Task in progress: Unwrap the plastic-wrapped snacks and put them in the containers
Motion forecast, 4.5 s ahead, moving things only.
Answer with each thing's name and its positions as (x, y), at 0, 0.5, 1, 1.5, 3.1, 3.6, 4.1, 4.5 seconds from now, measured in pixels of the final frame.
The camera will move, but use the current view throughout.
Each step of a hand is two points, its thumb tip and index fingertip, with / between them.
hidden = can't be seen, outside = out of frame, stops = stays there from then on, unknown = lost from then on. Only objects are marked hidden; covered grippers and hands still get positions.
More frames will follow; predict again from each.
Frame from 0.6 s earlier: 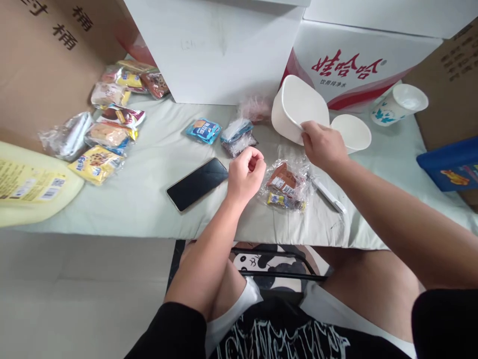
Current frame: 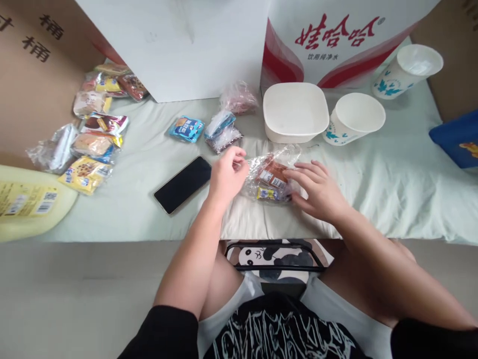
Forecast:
clear plastic wrap: (273, 173) (294, 180) (267, 195) (272, 191) (270, 196) (265, 201) (267, 197) (278, 191)
brown snack packet with yellow candy: (271, 178) (287, 178) (276, 182) (290, 194) (300, 103) (286, 120) stops
left hand: (245, 165)/(247, 158) (258, 173)/(260, 170) (275, 180)/(268, 180) (255, 159)/(255, 169) (255, 161)/(252, 172) (254, 161)/(250, 172) (244, 160)/(246, 166) (249, 161)/(249, 143)
right hand: (297, 189)/(284, 175) (324, 212)/(321, 220) (283, 198)/(272, 173) (284, 197)/(282, 182) (286, 124)/(298, 104) (289, 157)/(281, 151) (302, 214)/(297, 206) (328, 205)/(329, 209)

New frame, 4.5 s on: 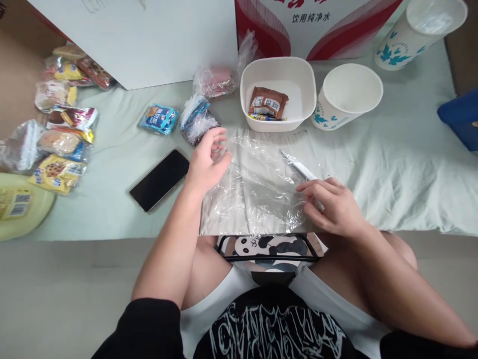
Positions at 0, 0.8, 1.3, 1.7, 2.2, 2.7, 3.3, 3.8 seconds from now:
clear plastic wrap: (255, 186) (264, 177) (264, 182) (262, 181) (264, 177) (257, 179) (262, 175) (267, 182)
white craft knife: (302, 168) (302, 168) (302, 168) (302, 168) (302, 168) (302, 168) (300, 176) (314, 176)
left hand: (226, 154)/(225, 133) (233, 190)/(235, 197) (231, 193)/(228, 197) (225, 193)/(220, 195) (218, 190)/(211, 179) (210, 167)/(209, 161) (225, 162)/(220, 143) (230, 167)/(228, 154)
right hand: (309, 199)/(309, 204) (302, 210)/(311, 172) (299, 197)/(307, 186) (306, 182)/(313, 189) (326, 169)/(337, 170) (305, 178)/(322, 154) (312, 183)/(318, 161) (305, 193)/(314, 157)

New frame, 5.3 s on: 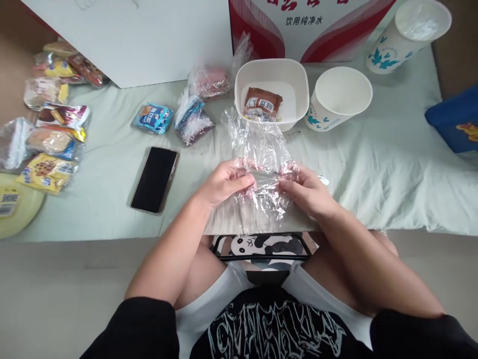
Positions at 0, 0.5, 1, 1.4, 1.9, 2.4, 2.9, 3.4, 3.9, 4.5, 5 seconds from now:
clear plastic wrap: (261, 170) (260, 170) (263, 182) (269, 204) (269, 182) (271, 196) (267, 207) (275, 191) (272, 202) (283, 185) (357, 61)
left hand: (260, 180)/(261, 174) (243, 182)/(228, 149) (239, 181)/(246, 177) (249, 201)/(248, 201) (253, 172)/(247, 161) (249, 177)/(247, 177) (257, 196)/(261, 173) (277, 188)/(273, 188) (266, 190)/(264, 193) (277, 196)/(275, 178) (264, 184)/(262, 181)
right hand: (276, 182)/(279, 179) (282, 195)/(302, 143) (280, 188)/(275, 171) (289, 205)/(290, 209) (276, 186)/(282, 190) (308, 179)/(296, 187) (294, 201)/(286, 190) (273, 192)/(277, 195) (288, 188)/(280, 198) (278, 192)/(286, 194) (359, 92)/(359, 86)

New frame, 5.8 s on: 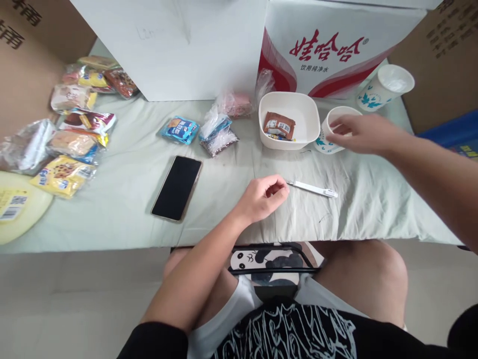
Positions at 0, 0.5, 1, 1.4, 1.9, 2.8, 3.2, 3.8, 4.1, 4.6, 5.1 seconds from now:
pink snack packets: (236, 105) (236, 105) (236, 105) (228, 104) (228, 96) (276, 182) (282, 186) (273, 174) (270, 173) (271, 171) hidden
clear plastic wrap: (234, 103) (234, 103) (234, 103) (225, 102) (225, 94) (271, 170) (281, 182) (271, 172) (268, 171) (270, 169) hidden
paper cup with teal leaves: (338, 129) (338, 129) (338, 129) (338, 129) (338, 129) (338, 129) (338, 129) (338, 129) (338, 129) (336, 117) (344, 135)
left hand: (290, 191)/(283, 198) (291, 190)/(283, 197) (285, 189)/(280, 194) (282, 187)/(277, 193) (281, 186)/(276, 192) (279, 168)/(277, 173) (289, 182)/(263, 151) (277, 178)/(270, 163) (276, 176)/(266, 161) (277, 173)/(268, 160) unknown
right hand: (321, 142)/(331, 131) (324, 125)/(328, 115) (240, 105)/(243, 84) (232, 124)/(225, 98) (234, 104)/(223, 90) (292, 197)/(294, 176) (293, 195)/(286, 171) (298, 152)/(288, 140) (278, 139)/(271, 138) (332, 137)/(328, 130) (305, 191)/(305, 181)

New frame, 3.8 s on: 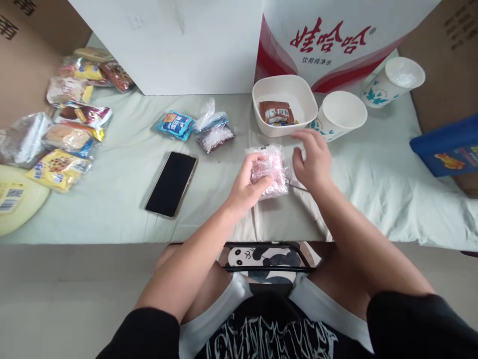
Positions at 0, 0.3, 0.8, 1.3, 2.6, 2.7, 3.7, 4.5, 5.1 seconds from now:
white plastic tub: (285, 104) (284, 109) (280, 122) stops
brown snack packet with yellow candy: (276, 114) (274, 116) (272, 130) stops
pink snack packets: (269, 173) (266, 172) (267, 170) hidden (273, 168) (262, 166) (270, 180) (280, 183) (283, 181)
clear plastic wrap: (267, 171) (264, 170) (266, 168) hidden (274, 163) (262, 161) (260, 168) (268, 182) (266, 179)
white craft knife: (299, 186) (299, 186) (299, 186) (304, 185) (297, 182) (292, 187) (321, 177) stops
paper cup with teal leaves: (339, 116) (339, 116) (338, 115) (343, 133) stops
right hand: (296, 151)/(286, 138) (276, 137)/(269, 135) (333, 136)/(329, 128) (302, 191)/(303, 181) (292, 192)/(292, 192) (288, 195)/(287, 195) (293, 196)/(288, 196) (303, 196)/(296, 195) (306, 188)/(299, 184)

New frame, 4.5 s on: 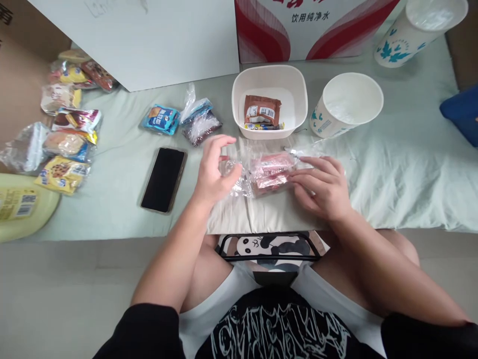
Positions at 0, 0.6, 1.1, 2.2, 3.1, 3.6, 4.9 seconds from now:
pink snack packets: (271, 172) (275, 169) (272, 173) (275, 176) (296, 167) (377, 114) (279, 108)
clear plastic wrap: (258, 172) (256, 169) (256, 170) (261, 177) (265, 174) (280, 176) (248, 144)
left hand: (239, 166)/(234, 145) (228, 143)/(225, 153) (239, 150)/(230, 158) (243, 170)/(245, 176) (245, 165)/(242, 170) (238, 165)/(237, 171) (250, 179)/(252, 179)
right hand: (297, 184)/(289, 184) (301, 175)/(294, 171) unknown

